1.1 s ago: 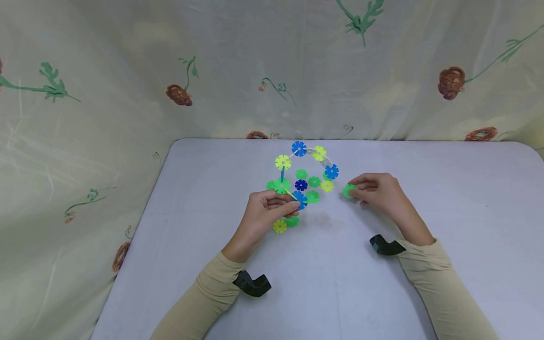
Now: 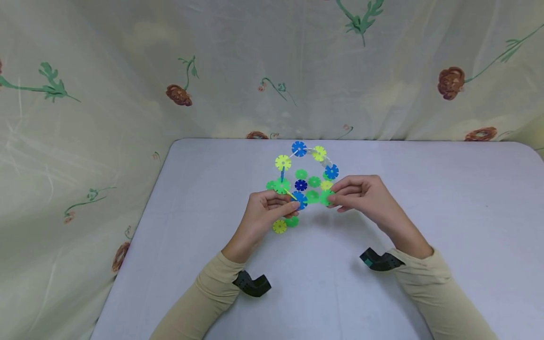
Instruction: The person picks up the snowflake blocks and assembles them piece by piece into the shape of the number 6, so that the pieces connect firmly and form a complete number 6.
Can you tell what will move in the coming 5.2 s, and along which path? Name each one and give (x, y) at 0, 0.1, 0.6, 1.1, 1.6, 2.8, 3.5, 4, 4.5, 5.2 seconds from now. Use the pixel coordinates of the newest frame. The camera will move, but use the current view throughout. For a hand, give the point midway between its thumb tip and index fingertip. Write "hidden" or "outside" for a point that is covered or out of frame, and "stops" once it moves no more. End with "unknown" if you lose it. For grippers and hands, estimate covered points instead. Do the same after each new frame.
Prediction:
ring of joined snowflake blocks: (304, 175) (304, 175) (303, 174) (300, 173) (301, 172) (297, 168) (294, 169) (287, 166) stops
green snowflake block: (326, 198) (325, 198) (322, 199) (317, 198) (316, 198) (307, 197) (303, 199) (295, 193) stops
left hand: (301, 203) (301, 203) (301, 202) (298, 201) (298, 200) (304, 200) (303, 199) (296, 194) stops
right hand: (331, 193) (330, 194) (327, 196) (323, 196) (322, 196) (316, 196) (312, 200) (308, 207) (300, 215) (285, 223)

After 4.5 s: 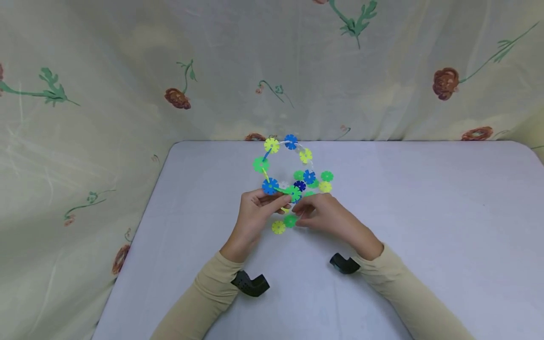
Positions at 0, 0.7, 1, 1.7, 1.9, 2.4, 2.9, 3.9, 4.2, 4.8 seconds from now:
ring of joined snowflake blocks: (285, 167) (285, 168) (285, 168) (286, 168) (286, 168) (292, 171) (295, 174) (300, 176) stops
yellow snowflake block: (278, 227) (278, 227) (280, 229) (305, 209) (312, 198) (312, 193) (312, 197) (308, 201) stops
right hand: (299, 215) (285, 224) (286, 224) (312, 209) (319, 199) (319, 195) (320, 196) (316, 201) stops

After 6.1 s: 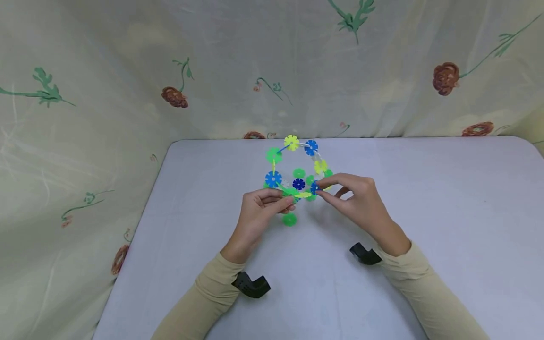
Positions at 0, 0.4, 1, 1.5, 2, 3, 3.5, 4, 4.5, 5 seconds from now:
yellow snowflake block: (285, 209) (285, 209) (285, 209) (285, 209) (284, 208) (304, 204) (311, 189) (310, 191) stops
right hand: (320, 190) (321, 191) (299, 207) (289, 208) (289, 206) (310, 202) (320, 186) (318, 188) (316, 191) (314, 192)

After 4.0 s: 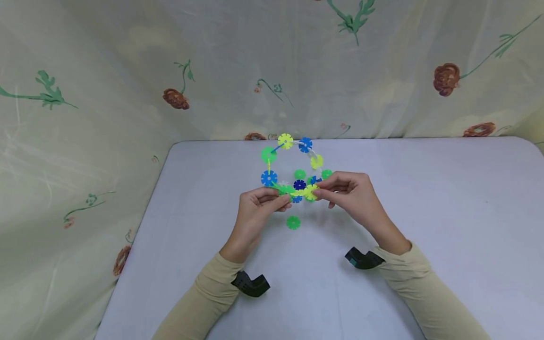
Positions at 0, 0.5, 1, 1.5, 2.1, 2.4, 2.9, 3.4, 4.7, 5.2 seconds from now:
ring of joined snowflake blocks: (292, 167) (290, 168) (288, 169) (287, 169) (287, 169) (287, 170) (287, 169) (292, 169) (274, 163) (269, 160)
green snowflake block: (286, 191) (285, 192) (283, 192) (282, 191) (280, 192) (280, 192) (280, 192) (283, 191) (263, 188) (256, 181)
yellow snowflake block: (298, 193) (297, 195) (296, 194) (294, 194) (293, 195) (292, 195) (292, 195) (295, 195) (274, 190) (269, 184)
yellow snowflake block: (311, 192) (310, 194) (308, 194) (306, 194) (304, 195) (305, 196) (304, 196) (306, 195) (285, 190) (280, 185)
left hand: (293, 195) (293, 196) (291, 196) (290, 196) (289, 197) (290, 197) (291, 197) (291, 196) (290, 191) (283, 187)
right hand: (318, 189) (317, 192) (315, 193) (313, 192) (312, 193) (312, 194) (312, 194) (314, 193) (294, 188) (296, 187)

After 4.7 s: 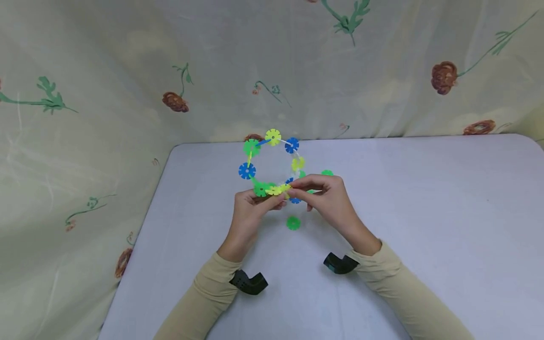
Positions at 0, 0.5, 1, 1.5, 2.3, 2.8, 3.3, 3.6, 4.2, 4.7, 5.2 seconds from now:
ring of joined snowflake blocks: (273, 164) (268, 161) (262, 158) (263, 159) (264, 160) (265, 160) (266, 161) (267, 161) (276, 165) (283, 168) (285, 169)
green snowflake block: (262, 189) (255, 182) (250, 180) (251, 180) (253, 182) (253, 181) (254, 181) (255, 181) (261, 183) stops
yellow snowflake block: (273, 191) (268, 185) (263, 182) (264, 183) (265, 183) (266, 183) (267, 184) (268, 184) (273, 187) stops
yellow snowflake block: (284, 191) (279, 186) (274, 183) (276, 183) (276, 183) (277, 183) (278, 185) (279, 185) (284, 191) (286, 194) (284, 195)
white snowflake block: hidden hidden hidden hidden hidden (290, 186) (298, 193) (302, 185) (300, 185) (299, 192) (296, 194)
left hand: (289, 192) (283, 188) (279, 185) (279, 185) (280, 186) (280, 186) (282, 187) (282, 187) (287, 192) stops
right hand: (293, 189) (295, 188) (295, 188) (290, 188) (291, 187) (292, 188) (303, 190) (306, 186) (306, 186) (304, 191) (300, 192)

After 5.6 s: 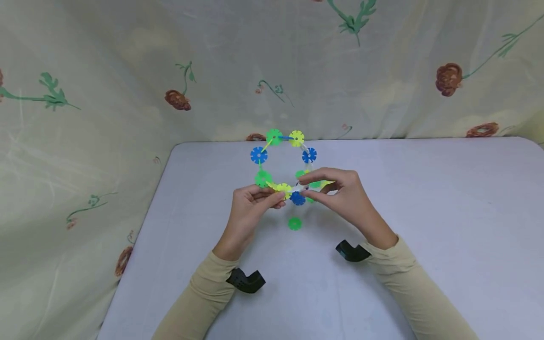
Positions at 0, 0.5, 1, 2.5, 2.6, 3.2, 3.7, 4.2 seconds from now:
ring of joined snowflake blocks: (284, 165) (280, 163) (284, 164) (287, 161) (290, 163) (300, 173) (298, 179) (295, 184)
green snowflake block: (264, 178) (261, 179) (263, 178) (263, 179) (264, 180) (274, 188) (273, 194) (270, 199)
yellow snowflake block: (274, 186) (272, 185) (274, 186) (274, 187) (275, 188) (284, 196) (282, 203) (279, 207)
yellow snowflake block: (284, 192) (283, 190) (285, 191) (284, 192) (286, 193) (293, 202) (290, 208) (288, 213)
white snowflake block: (298, 189) (295, 184) (298, 187) (295, 191) (297, 192) (304, 202) (302, 208) (299, 213)
left hand: (288, 192) (287, 191) (288, 192) (288, 193) (289, 193) (295, 203) (277, 178) (273, 179)
right hand: (306, 187) (304, 190) (304, 187) (316, 186) (318, 186) (327, 168) (326, 176) (326, 180)

